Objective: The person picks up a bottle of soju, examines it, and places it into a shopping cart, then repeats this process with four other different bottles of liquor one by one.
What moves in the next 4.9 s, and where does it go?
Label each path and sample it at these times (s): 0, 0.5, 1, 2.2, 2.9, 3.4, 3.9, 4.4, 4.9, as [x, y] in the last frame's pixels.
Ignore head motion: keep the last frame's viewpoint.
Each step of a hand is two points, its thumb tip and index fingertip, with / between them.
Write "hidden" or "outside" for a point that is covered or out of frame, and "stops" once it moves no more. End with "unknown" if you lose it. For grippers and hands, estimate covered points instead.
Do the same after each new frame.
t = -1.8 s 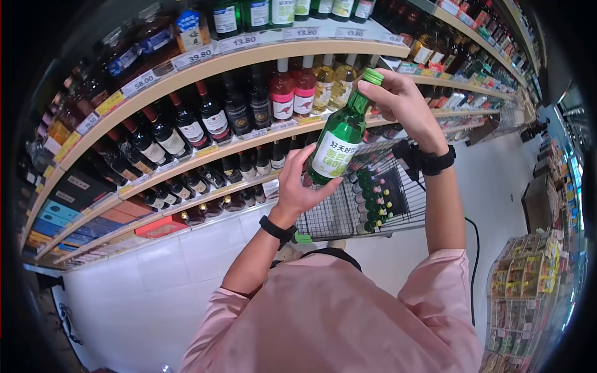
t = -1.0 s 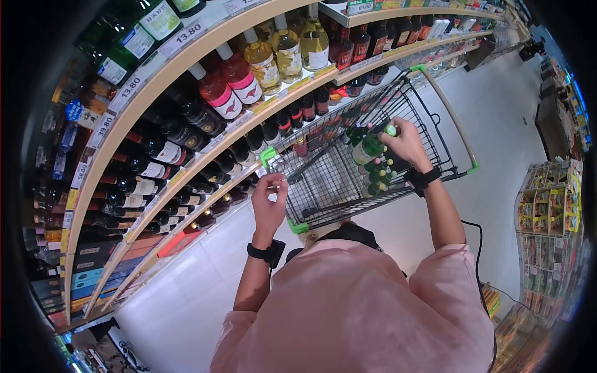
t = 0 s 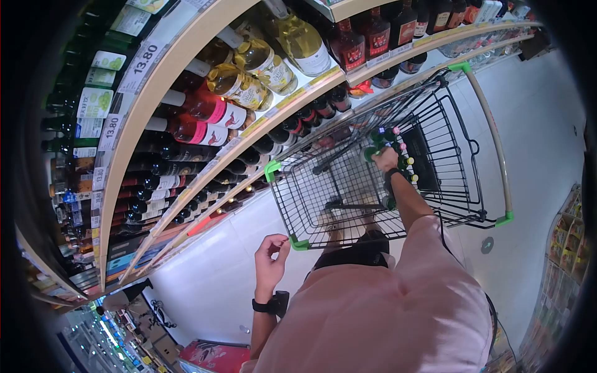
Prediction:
green-capped grape soju bottle: [374, 153] [368, 146] [360, 149] stops
wire shopping cart with green corners: [378, 173] [378, 173] [378, 173] [378, 173] [371, 174] [360, 185] [354, 191] stops
left hand: [287, 244]/[285, 239] [298, 251]/[294, 245] [310, 240]/[308, 233] [224, 262]/[220, 257] [201, 278]/[197, 275] [205, 278]/[203, 274] [214, 277]/[210, 273] [219, 278]/[214, 274] [189, 268]/[184, 265]
right hand: [372, 157]/[381, 152] [364, 143]/[370, 141] [376, 151]/[379, 143] [338, 211]/[338, 213] [292, 236]/[295, 231] [282, 248]/[286, 238] [304, 222]/[306, 228] [360, 186]/[361, 196] [96, 128]/[120, 130]

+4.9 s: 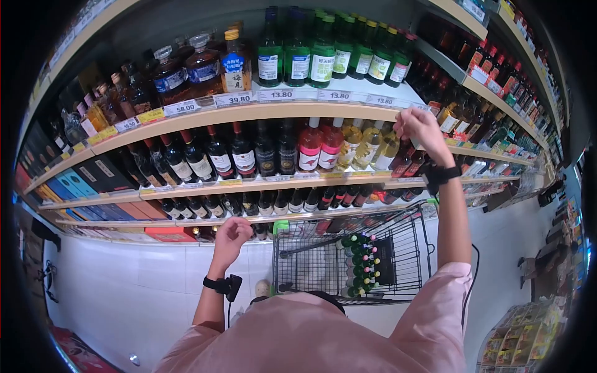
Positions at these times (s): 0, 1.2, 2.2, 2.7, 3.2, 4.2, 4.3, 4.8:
green-capped grape soju bottle: [323, 62] [328, 62] [332, 121] [324, 159] [321, 163] [297, 164] [297, 165] [313, 176]
left hand: [250, 232]/[249, 225] [214, 227]/[218, 227] [264, 188]/[263, 181] [293, 176]/[308, 166] [305, 195]/[299, 174] [258, 175]/[307, 186] [258, 174]/[311, 188] [316, 214]/[294, 182]
right hand: [404, 111]/[398, 120] [327, 36]/[346, 33] [336, 52]/[345, 61] [333, 98]/[338, 111] [335, 112]/[326, 117] [308, 100]/[310, 101] [312, 97]/[310, 96] [332, 125]/[337, 127]

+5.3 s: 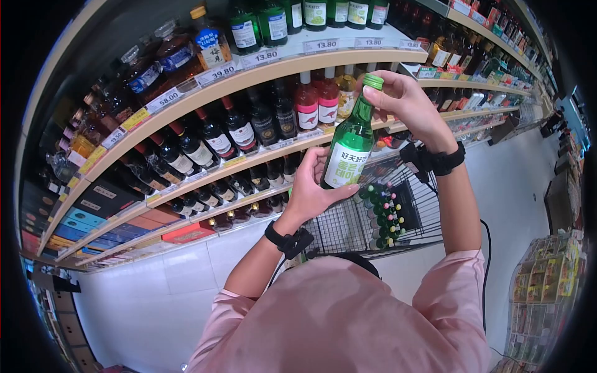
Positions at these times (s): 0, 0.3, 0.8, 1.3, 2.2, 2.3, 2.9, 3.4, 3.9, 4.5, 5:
green-capped grape soju bottle: [352, 146] [365, 175] [392, 199] [388, 220] [367, 204] stops
left hand: [357, 189]/[338, 154] [365, 210]/[354, 175] [332, 215]/[331, 198] [335, 219]/[334, 208] [365, 228]/[363, 227] [365, 227]/[362, 224] [374, 216]/[372, 212] [357, 212]/[357, 208] [314, 201]/[313, 198] [275, 217]/[275, 215] [283, 208]/[282, 204]
right hand: [364, 91]/[361, 91] [384, 125]/[385, 131] [400, 195]/[408, 193] [392, 216]/[398, 215] [372, 203]/[374, 201] [373, 203]/[376, 201] [381, 214]/[379, 217] [397, 210]/[395, 211] [398, 207]/[393, 211] [386, 203]/[382, 204] [391, 214]/[389, 216]

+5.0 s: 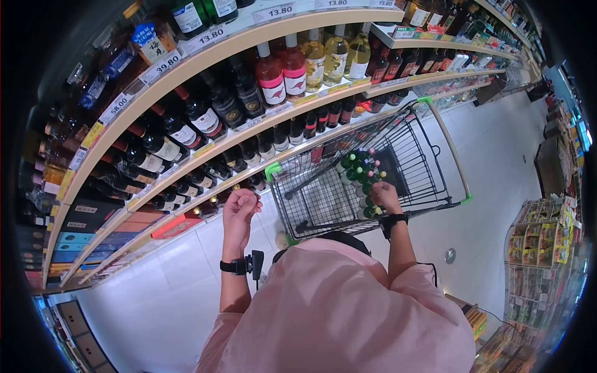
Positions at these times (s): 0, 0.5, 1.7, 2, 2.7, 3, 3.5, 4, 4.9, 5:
purple-capped blueberry soju bottle: [223, 7] [223, 7] outside outside [212, 28] [252, 94] [284, 104] [323, 166] [368, 202] [368, 201]
left hand: [253, 198]/[252, 194] [243, 199]/[241, 196] [210, 223]/[208, 220] [211, 219]/[209, 215] [174, 148]/[198, 126] [222, 131]/[265, 116] [275, 158]/[270, 129] [318, 201]/[302, 173] [301, 209]/[301, 203] [304, 210]/[305, 204]
right hand: [375, 185]/[373, 187] [367, 174]/[366, 175] outside outside outside [203, 28]/[246, 24] [297, 30]/[278, 33] [348, 120]/[354, 130] [371, 200]/[375, 202] [370, 198]/[374, 200]

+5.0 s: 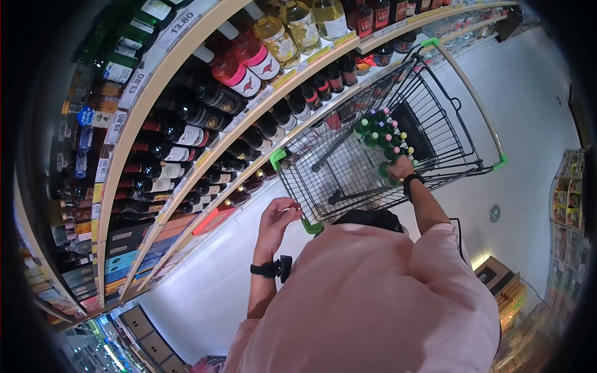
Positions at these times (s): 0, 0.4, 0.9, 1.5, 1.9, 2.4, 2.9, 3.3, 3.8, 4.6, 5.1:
purple-capped blueberry soju bottle: [388, 170] [382, 158] [378, 153] stops
purple-capped blueberry soju bottle: [115, 70] [115, 70] [115, 70] [115, 70] [115, 70] [115, 70] [115, 70] [113, 69] [114, 65] [114, 105] [248, 139]
left hand: [292, 209]/[293, 202] [296, 217]/[298, 211] [296, 214]/[296, 207] [272, 197]/[271, 197] [255, 203]/[249, 197] [224, 214]/[224, 214] [207, 231]/[208, 228] [199, 240]/[202, 237] [202, 245]/[203, 241] [207, 222]/[206, 215] [235, 191]/[230, 163]
right hand: [388, 169]/[394, 169] [380, 159]/[387, 156] [379, 154]/[384, 149] [400, 150]/[402, 152] [381, 151]/[380, 150] [323, 115]/[323, 124] [127, 68]/[130, 52] [90, 64]/[103, 41] [91, 65]/[99, 37] [71, 81]/[83, 62] [189, 105]/[208, 98]

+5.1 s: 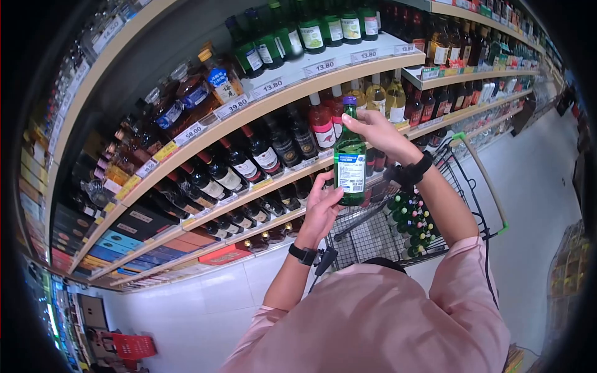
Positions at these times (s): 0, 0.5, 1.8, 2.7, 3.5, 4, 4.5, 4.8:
purple-capped blueberry soju bottle: [350, 163] [351, 166] [372, 206] [414, 245] [405, 241] [406, 238] [406, 238] hidden
left hand: [340, 190]/[338, 172] [334, 189]/[343, 173] [345, 223]/[345, 212] [362, 244]/[363, 239] [364, 261]/[361, 257] [364, 252]/[362, 248] [349, 250]/[348, 246] [339, 251]/[338, 247]
right hand: [343, 118]/[342, 123] [357, 126]/[351, 125] [374, 186]/[383, 179] [413, 244]/[420, 246] [404, 236]/[407, 238] [414, 231]/[416, 232] [402, 209]/[401, 217] [389, 207]/[387, 212]

